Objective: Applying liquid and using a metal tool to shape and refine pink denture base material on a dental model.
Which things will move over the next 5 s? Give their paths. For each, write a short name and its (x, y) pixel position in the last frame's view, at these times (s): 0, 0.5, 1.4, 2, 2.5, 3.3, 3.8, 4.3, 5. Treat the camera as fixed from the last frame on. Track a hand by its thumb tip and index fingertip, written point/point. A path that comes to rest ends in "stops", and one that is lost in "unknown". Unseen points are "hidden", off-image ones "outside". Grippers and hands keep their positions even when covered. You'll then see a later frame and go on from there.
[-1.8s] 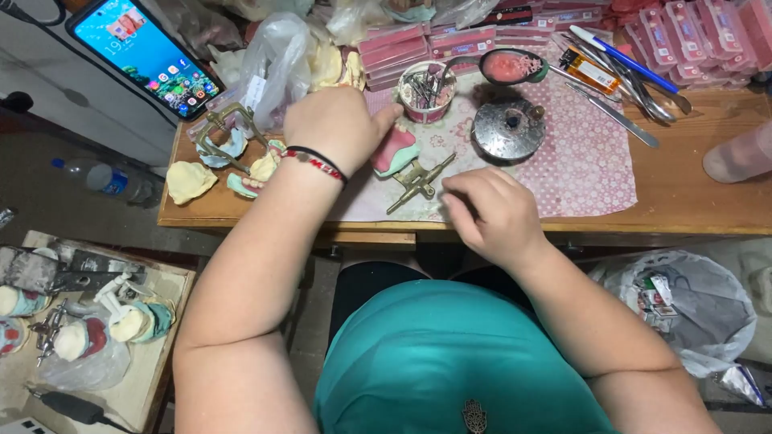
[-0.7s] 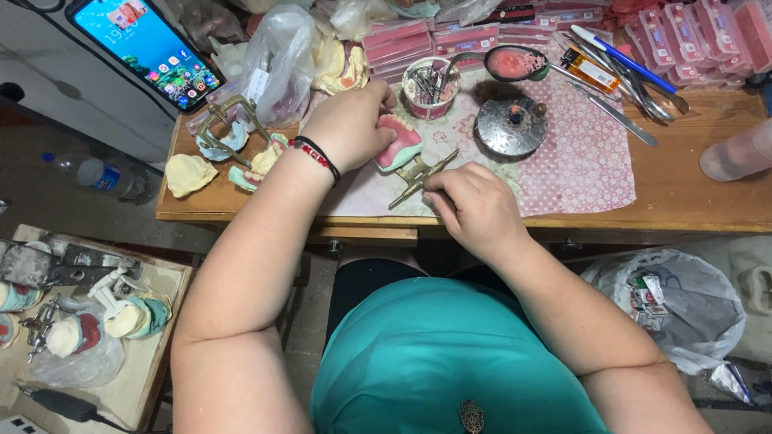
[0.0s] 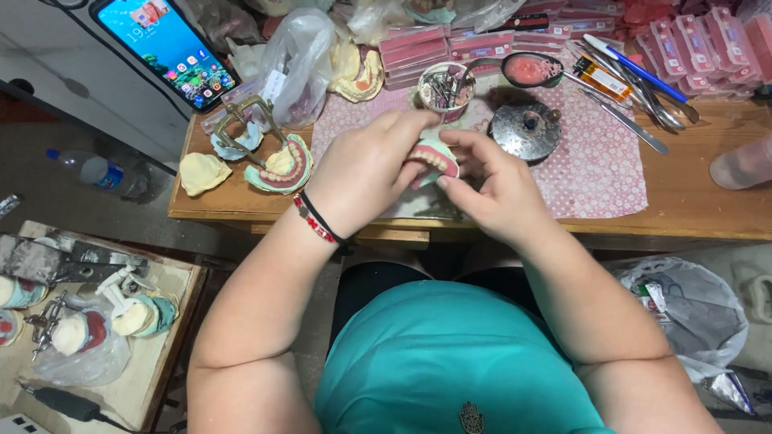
pink upper denture: (433, 160) (407, 166) (410, 179) hidden hidden (423, 204) (424, 199) stops
green dental model on brass articulator arm: (432, 147) (445, 160) (444, 157) (429, 176) (430, 183) (434, 178) (442, 171) (458, 173) (459, 169)
left hand: (419, 166)/(433, 117) (412, 169)/(414, 134) (425, 175)/(417, 138) (425, 180)/(417, 144) (415, 188)/(413, 152) (431, 191)/(416, 153) (434, 190)/(422, 146) (433, 196)/(434, 144) (431, 197)/(437, 146)
right hand: (443, 181)/(442, 135) (537, 131)/(510, 70) (435, 163)/(438, 186) (434, 190)/(430, 129) (437, 194)/(428, 153) (435, 205)/(428, 133) (448, 179)/(439, 145) (440, 185)/(444, 172) (438, 181)/(439, 167)

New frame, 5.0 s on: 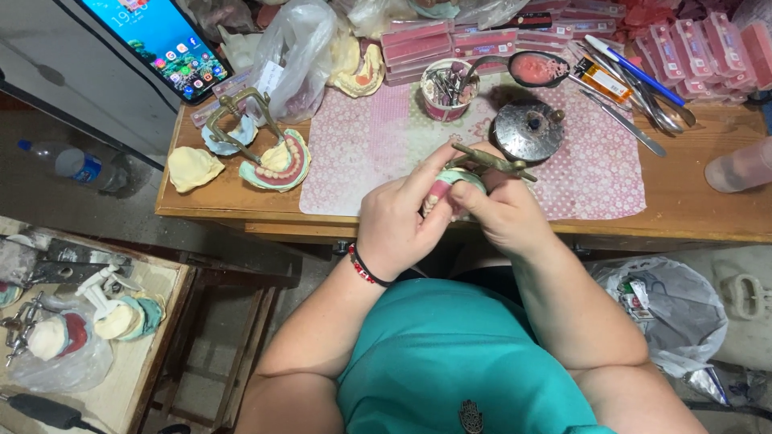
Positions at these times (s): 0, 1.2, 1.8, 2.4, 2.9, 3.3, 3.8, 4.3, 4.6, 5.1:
pink upper denture: (437, 197) (436, 187) (444, 190) (439, 188) (438, 178) (419, 175) (444, 206) (445, 225) (443, 230) (449, 232)
green dental model on brass articulator arm: (470, 170) (467, 163) (474, 167) (462, 158) (467, 158) (434, 153) (448, 179) (449, 197) (455, 198) (460, 201)
left hand: (441, 198)/(449, 146) (437, 193)/(440, 147) (443, 196)/(451, 149) (436, 188)/(434, 140) (446, 180)/(435, 143) (410, 168)/(404, 132) (451, 199)/(431, 136) (438, 194)/(449, 155) (444, 186)/(460, 165) (446, 157)/(465, 164)
right hand: (449, 182)/(450, 168) (444, 177)/(449, 203) (453, 168)/(446, 184) (465, 175)/(461, 196) (471, 174)/(443, 188) (466, 202)/(460, 199) (451, 200)/(467, 153) (464, 257)/(460, 148) (466, 237)/(458, 143) (472, 238)/(456, 151)

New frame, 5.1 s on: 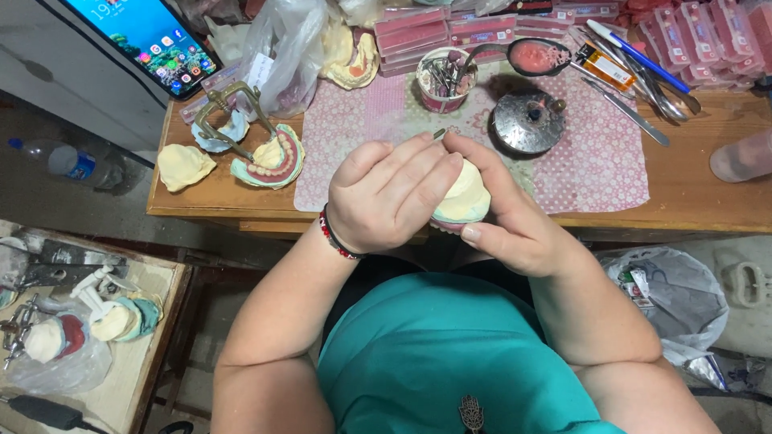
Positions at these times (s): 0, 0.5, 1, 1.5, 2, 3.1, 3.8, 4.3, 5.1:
pink upper denture: (449, 227) (445, 227) (449, 235) (453, 223) (452, 212) (465, 159) (465, 168) (466, 165) (449, 159)
left hand: (445, 148)/(465, 155) (445, 159)/(468, 155) (448, 181)/(456, 162) (460, 203)/(459, 157) (458, 192)/(456, 158) (457, 170)/(446, 127) (449, 199)/(461, 142) (446, 186)/(461, 146) (437, 176)/(448, 136)
right hand: (472, 232)/(455, 141) (462, 229)/(457, 142) (474, 239)/(446, 165) (487, 217)/(457, 166) (486, 209)/(467, 171) (476, 169)/(471, 113) (458, 175)/(449, 118) (463, 174)/(451, 116) (488, 185)/(455, 112)

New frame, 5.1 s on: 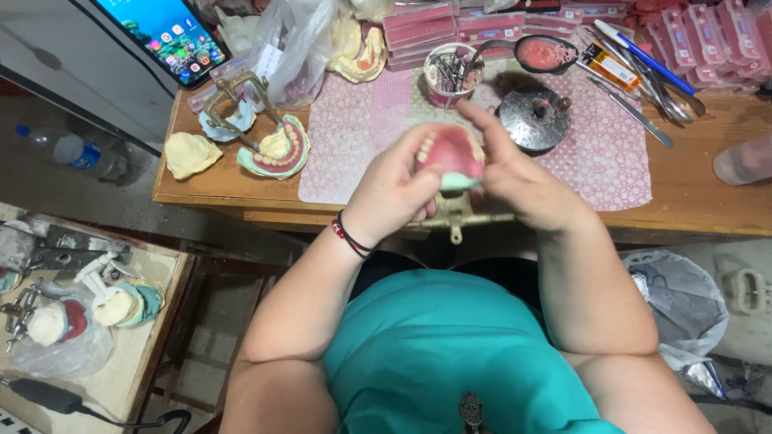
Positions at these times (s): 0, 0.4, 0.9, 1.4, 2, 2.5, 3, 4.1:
pink upper denture: (450, 154) (409, 116) (415, 154) hidden hidden hidden hidden (377, 118)
green dental model on brass articulator arm: (455, 190) (440, 146) (450, 152) (453, 152) (473, 172) (457, 159) (449, 181) (396, 74)
left hand: (438, 171)/(449, 132) (417, 130)/(413, 110) (452, 168)/(448, 116) (461, 168)/(448, 115) (472, 172)/(453, 125) (454, 169)/(436, 126) (455, 194)/(453, 138) (393, 111)/(375, 109)
right hand: (488, 180)/(457, 108) (440, 186)/(467, 118) (475, 174)/(469, 131) (464, 187)/(526, 97) (445, 180)/(462, 133) (433, 191)/(451, 106) (473, 215)/(471, 155) (421, 258)/(416, 207)

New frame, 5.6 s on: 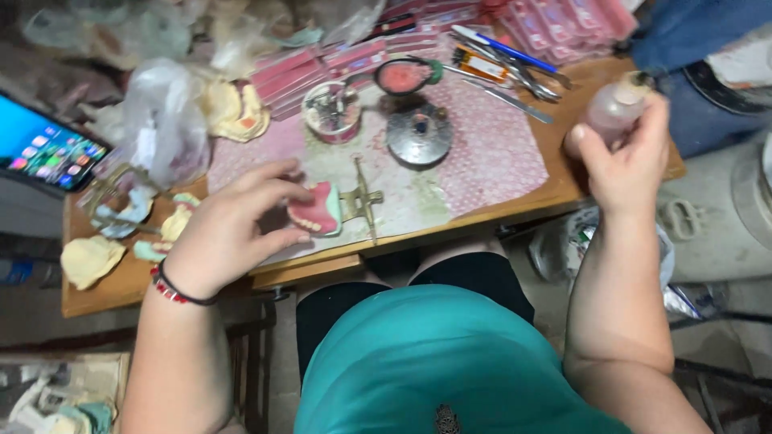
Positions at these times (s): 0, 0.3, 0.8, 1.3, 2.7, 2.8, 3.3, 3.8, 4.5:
pink upper denture: (311, 209) (307, 207) (284, 158) (299, 148) (301, 151) (299, 152) (301, 153) (305, 154) (326, 161)
translucent plastic bottle with pink liquid: (612, 115) (454, 165) (443, 159) (434, 168) (428, 169) (426, 169) (426, 170) (420, 170) (293, 242)
left hand: (309, 238)/(306, 199) (301, 226)/(304, 215) (287, 178)/(282, 163) (263, 173)/(280, 143) (268, 177)/(280, 148) (269, 178)/(282, 150) (269, 178)/(283, 150) (276, 180)/(289, 154) (303, 184)/(309, 157)
right hand: (578, 130)/(620, 102) (476, 160)/(478, 140) (474, 148)/(471, 139) (470, 158)/(471, 143) (470, 158)/(472, 142) (470, 159)/(471, 141) (471, 158)/(472, 141) (472, 168)/(479, 134) (358, 237)/(376, 173)

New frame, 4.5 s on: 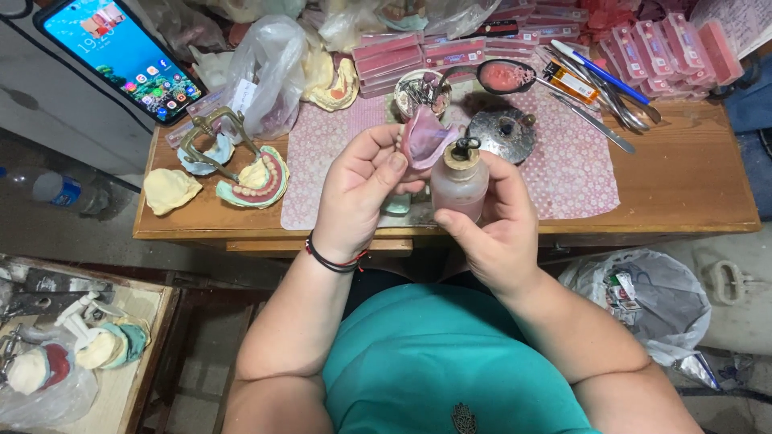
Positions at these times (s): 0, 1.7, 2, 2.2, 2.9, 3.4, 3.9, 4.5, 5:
pink upper denture: (426, 139) (381, 175) (393, 183) (391, 183) (403, 193) (423, 205) hidden hidden (433, 231)
green dental model on brass articulator arm: (399, 203) (399, 203) (399, 203) (399, 203) (420, 164) (412, 177) (423, 196) (427, 210) (417, 197)
translucent plastic bottle with pink liquid: (460, 186) (697, 171) (701, 166) stops
left hand: (401, 155)/(408, 132) (366, 193)/(381, 186) (375, 201)/(396, 174) (387, 194)/(393, 155) (408, 190)/(407, 156) (427, 188)/(408, 152) (427, 197)/(414, 167) (426, 212)/(417, 183) (440, 207)/(418, 182)
right hand: (443, 216)/(474, 159) (700, 169)/(698, 164) unknown

